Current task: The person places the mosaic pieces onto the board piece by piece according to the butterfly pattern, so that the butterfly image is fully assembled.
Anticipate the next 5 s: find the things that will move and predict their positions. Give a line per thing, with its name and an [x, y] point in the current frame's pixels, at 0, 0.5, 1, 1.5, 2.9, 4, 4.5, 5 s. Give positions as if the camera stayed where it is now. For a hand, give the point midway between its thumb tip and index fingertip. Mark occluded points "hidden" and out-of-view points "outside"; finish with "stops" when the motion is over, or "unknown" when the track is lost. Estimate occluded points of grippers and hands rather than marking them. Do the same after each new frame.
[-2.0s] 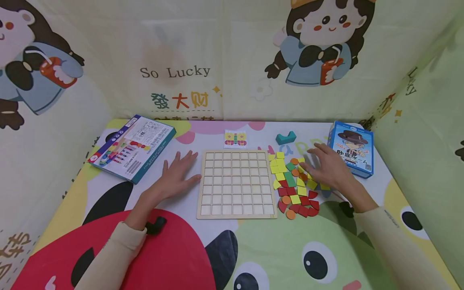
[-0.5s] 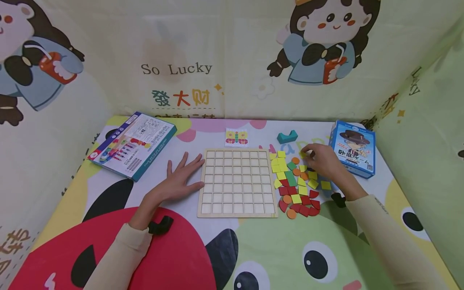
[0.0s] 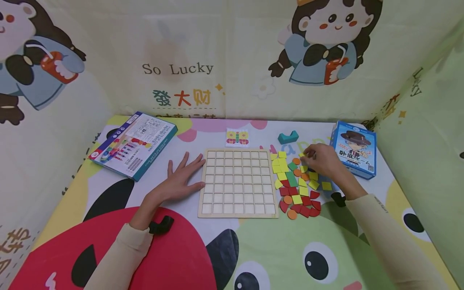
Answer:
yellow mosaic tile: [304, 156] [302, 156] [303, 156] [295, 153] [210, 161] stops
right hand: [304, 158] [306, 159] [307, 160] [297, 156] [212, 163] [221, 160] [271, 153] [287, 157]

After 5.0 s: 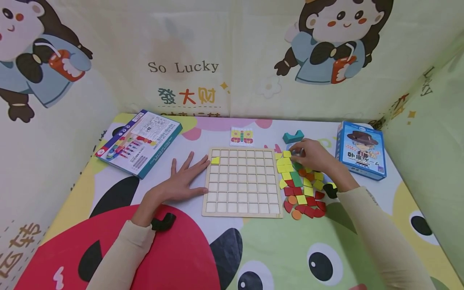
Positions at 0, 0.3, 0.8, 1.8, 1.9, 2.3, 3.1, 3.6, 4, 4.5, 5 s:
yellow square mosaic tile: [287, 154] [287, 153] [285, 151] [225, 159] stops
right hand: [292, 157] [292, 157] [289, 155] [227, 163] [227, 163] [225, 163] [257, 154] [277, 156] [276, 155] [277, 153] [279, 152]

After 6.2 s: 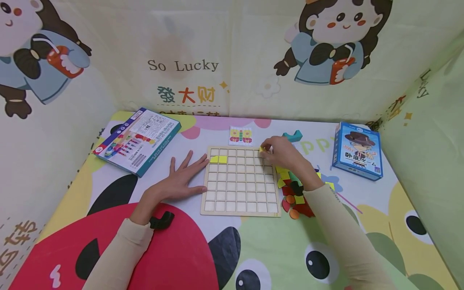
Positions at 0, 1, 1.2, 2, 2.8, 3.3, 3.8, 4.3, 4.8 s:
yellow quarter-circle mosaic tile: [261, 150] [232, 159] stops
orange round mosaic tile: [300, 161] [300, 161] [300, 161] hidden [300, 160] [298, 158] [274, 155] [249, 158] [241, 159]
right hand: [261, 152] [229, 162] [229, 164] [263, 159] [300, 163] [299, 161] [273, 158] [247, 161] [239, 162]

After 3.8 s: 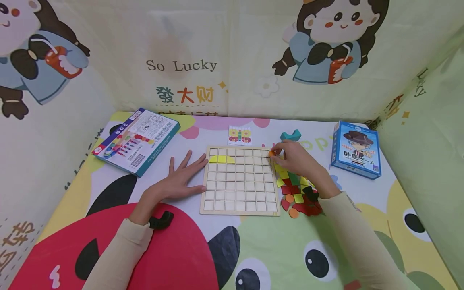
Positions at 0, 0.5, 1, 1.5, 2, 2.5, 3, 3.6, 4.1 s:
orange round mosaic tile: [273, 154] [248, 157] [240, 159] stops
right hand: [272, 157] [246, 160] [238, 162] [238, 163] [240, 160] [266, 155] [284, 160] [279, 162] [279, 162]

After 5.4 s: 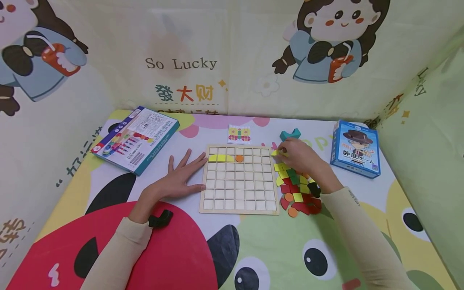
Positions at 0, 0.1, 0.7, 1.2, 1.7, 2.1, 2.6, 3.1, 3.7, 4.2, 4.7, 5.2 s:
yellow quarter-circle mosaic tile: [274, 153] [269, 153] [248, 159] stops
yellow square mosaic tile: [283, 159] [283, 159] [283, 159] [283, 159] [283, 159] [283, 159] [283, 157] [282, 155] [265, 156] [257, 159] stops
right hand: [277, 157] [273, 158] [250, 163] [250, 163] [264, 159] [282, 158] [286, 159] [284, 157] [267, 161] [258, 163] [261, 161] [288, 159]

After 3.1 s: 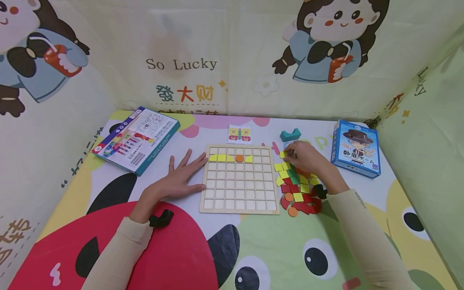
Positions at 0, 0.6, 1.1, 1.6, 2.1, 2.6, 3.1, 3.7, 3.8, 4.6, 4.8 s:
yellow square mosaic tile: [282, 155] [265, 156] [257, 159] stops
right hand: [285, 157] [267, 161] [258, 163] [261, 161] [288, 159] [305, 165] [305, 168] [302, 166] stops

